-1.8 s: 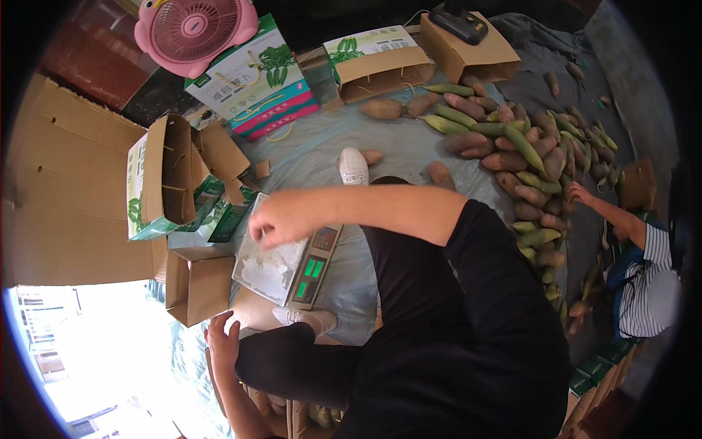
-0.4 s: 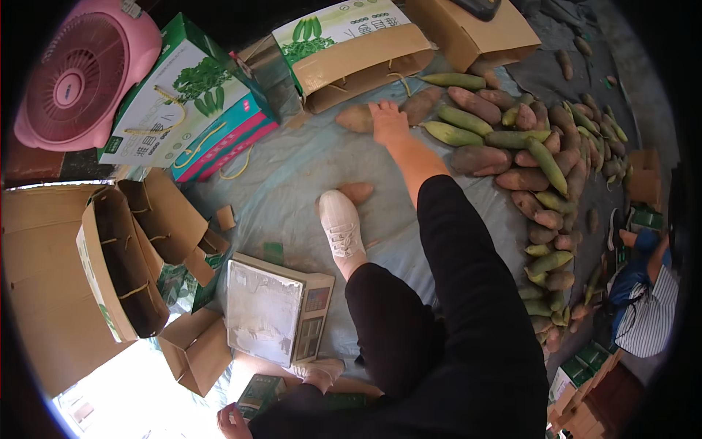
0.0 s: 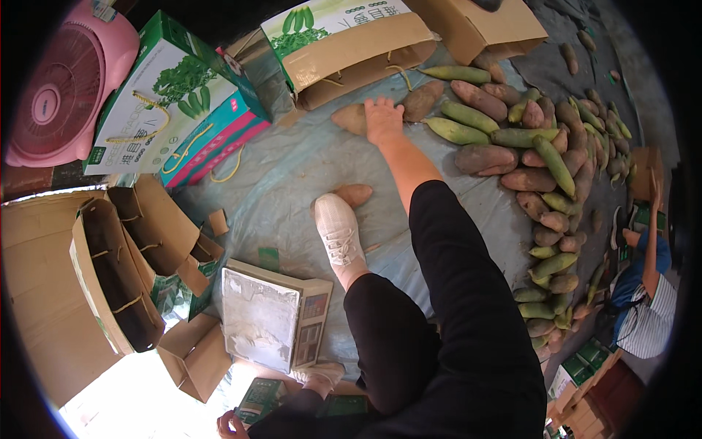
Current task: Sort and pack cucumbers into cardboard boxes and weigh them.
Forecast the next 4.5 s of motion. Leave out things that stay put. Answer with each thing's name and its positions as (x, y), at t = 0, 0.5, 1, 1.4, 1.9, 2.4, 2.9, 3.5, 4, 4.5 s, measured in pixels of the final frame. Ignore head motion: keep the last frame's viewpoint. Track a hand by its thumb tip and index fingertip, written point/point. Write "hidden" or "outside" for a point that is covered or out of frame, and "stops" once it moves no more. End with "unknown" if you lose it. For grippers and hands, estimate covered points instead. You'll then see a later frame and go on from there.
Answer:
white and green printed cardboard box: (349, 48) (349, 48) (349, 48) (349, 48) (349, 48) (349, 48) (366, 93) (370, 97) (396, 73) (225, 258)
plump brown sweet potato: (356, 119) (388, 190) (388, 197) stops
long brown sweet potato: (422, 100) (422, 100) (426, 96) (420, 122) (430, 161) stops
left hand: (238, 417)/(234, 413) (233, 414)/(232, 411) (232, 410)/(230, 407) (231, 407)/(230, 405) (231, 407)/(229, 404) (230, 409)/(228, 406) (230, 409)/(226, 404) (235, 419)/(231, 415) (235, 428)/(227, 421) (240, 437)/(231, 432)
right hand: (376, 125)/(372, 106) (395, 186)/(406, 168) (409, 112)/(403, 102) (418, 148)/(408, 141) (375, 141)/(374, 131) (306, 68)/(311, 62) (406, 112)/(403, 105) (378, 94)/(377, 91) (409, 158)/(403, 135) (389, 330)/(363, 301)

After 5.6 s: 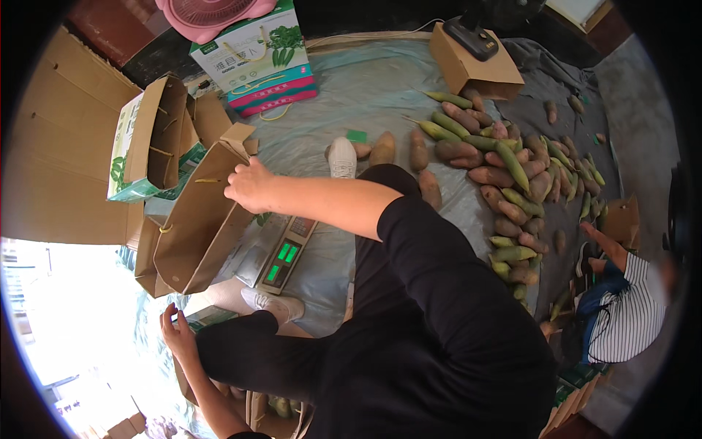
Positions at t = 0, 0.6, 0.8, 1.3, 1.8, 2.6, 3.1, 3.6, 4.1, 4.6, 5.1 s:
white and green printed cardboard box: (208, 219) (216, 215) (216, 215) (216, 215) (216, 215) (216, 215) (216, 215) (216, 215) (217, 211) (219, 235) (223, 231)
reddish-brown sweet potato: (430, 189) (430, 189) (430, 189) (430, 189) (430, 189) (423, 189) (415, 189) (416, 203) (377, 136) (208, 178) (235, 214)
left hand: (178, 315)/(173, 306) (179, 307)/(173, 298) (181, 301)/(176, 293) (181, 298)/(176, 290) (183, 296)/(179, 286) (186, 295)/(178, 278) (191, 296)/(182, 279) (195, 298)/(185, 280) (216, 266)/(205, 243) (237, 273)/(231, 263) (236, 269)/(232, 263)
right hand: (241, 198)/(238, 196) (370, 146)/(368, 138) (410, 196)/(409, 192) (414, 239)/(415, 238) (425, 220)/(423, 217) (423, 199)/(437, 188) (411, 201)/(426, 192) (415, 213)/(426, 198) (383, 153)/(387, 129) (235, 178)/(222, 163) (232, 201)/(227, 197)

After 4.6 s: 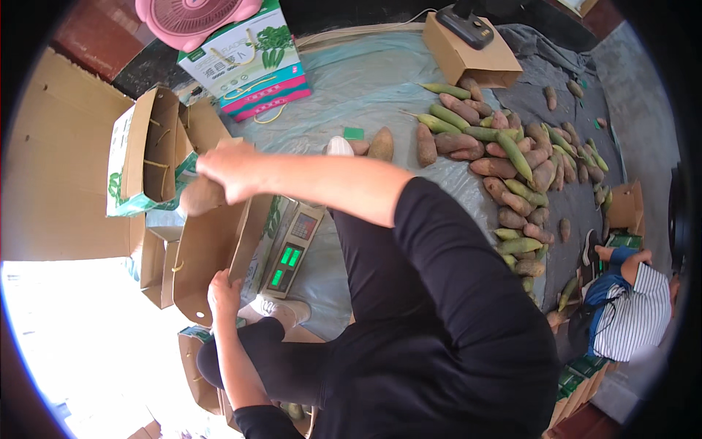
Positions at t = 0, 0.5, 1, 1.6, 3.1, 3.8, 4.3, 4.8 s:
long brown sweet potato: (426, 145) (426, 145) (426, 145) (423, 144) (409, 172) (412, 153) (406, 116) (400, 117)
reddish-brown sweet potato: (202, 194) (233, 224) hidden hidden hidden hidden hidden hidden
left hand: (239, 284)/(233, 274) (239, 280)/(234, 274) (236, 283)/(230, 275) (235, 287)/(231, 282) (232, 291)/(229, 286) (235, 290)/(231, 287) (231, 295)/(227, 292) (229, 296)/(227, 290)
right hand: (228, 191)/(214, 178) (229, 212)/(224, 208) (290, 116)/(284, 112) (428, 161)/(439, 157) (403, 183)/(414, 185) (409, 164)/(417, 166) (401, 118)/(412, 125) (396, 126)/(408, 132)

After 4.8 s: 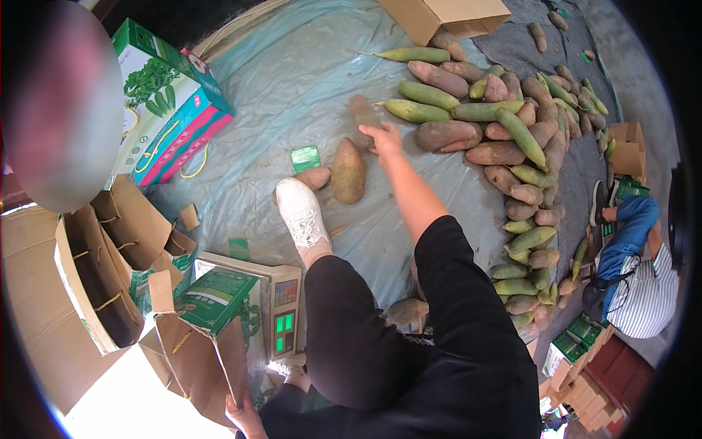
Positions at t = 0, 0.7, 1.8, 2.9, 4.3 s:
white and green printed cardboard box: (206, 346) (204, 344) (212, 346) (219, 365) (220, 353)
long brown sweet potato: (364, 119) (359, 116) (407, 181) (192, 354) hidden
left hand: (245, 396)/(240, 390) (244, 397)/(239, 391) (246, 392)/(241, 391) (257, 383)/(249, 379) (242, 385)/(233, 377)
right hand: (360, 128)/(377, 126) (354, 128)/(373, 119) (406, 192)/(417, 186) (216, 368)/(178, 335) (425, 261)/(434, 236)

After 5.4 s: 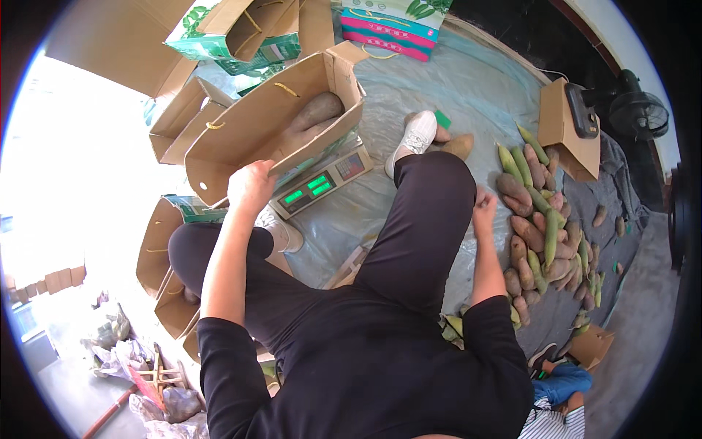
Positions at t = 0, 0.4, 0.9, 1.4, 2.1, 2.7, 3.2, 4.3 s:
white and green printed cardboard box: (274, 130) (274, 129) (279, 127) (275, 131) (279, 127) (280, 130) (284, 130) (292, 124)
plump brown sweet potato: (457, 147) (457, 147) (457, 147) (457, 147) (457, 147) (457, 155) (468, 167) hidden
pinkish-purple sweet potato: (479, 198) (441, 60) (269, 138) (295, 131) stops
right hand: (467, 202)/(484, 192) (440, 66)/(462, 33) (267, 129)/(278, 111) (407, 60)/(405, 49) (457, 167)/(465, 163) (458, 171)/(462, 151) (481, 177)/(481, 160) (452, 203)/(462, 199)

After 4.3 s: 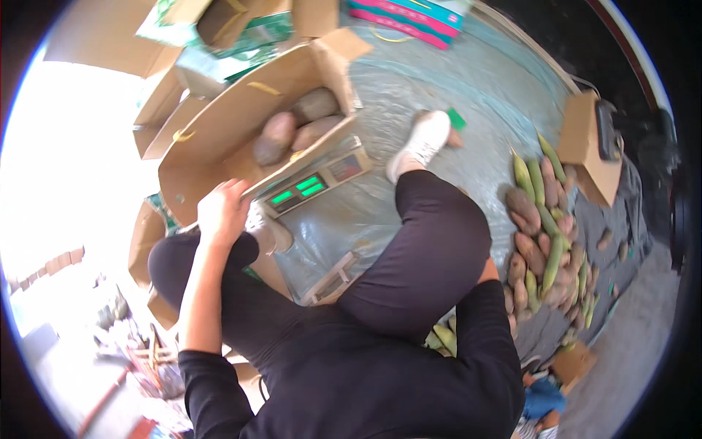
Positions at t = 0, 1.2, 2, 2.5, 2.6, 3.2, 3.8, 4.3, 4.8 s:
white and green printed cardboard box: (258, 134) (233, 148) (239, 148) (242, 146) (247, 148) (242, 144) (249, 141) (242, 141) (240, 141)
right hand: (446, 205)/(458, 199) (237, 182)/(223, 141) (350, 98)/(347, 68) (400, 222)/(403, 212) (391, 238)/(395, 229) (375, 250)/(379, 242) (371, 229)/(376, 220) (411, 244)/(416, 236) (416, 239)/(421, 232)

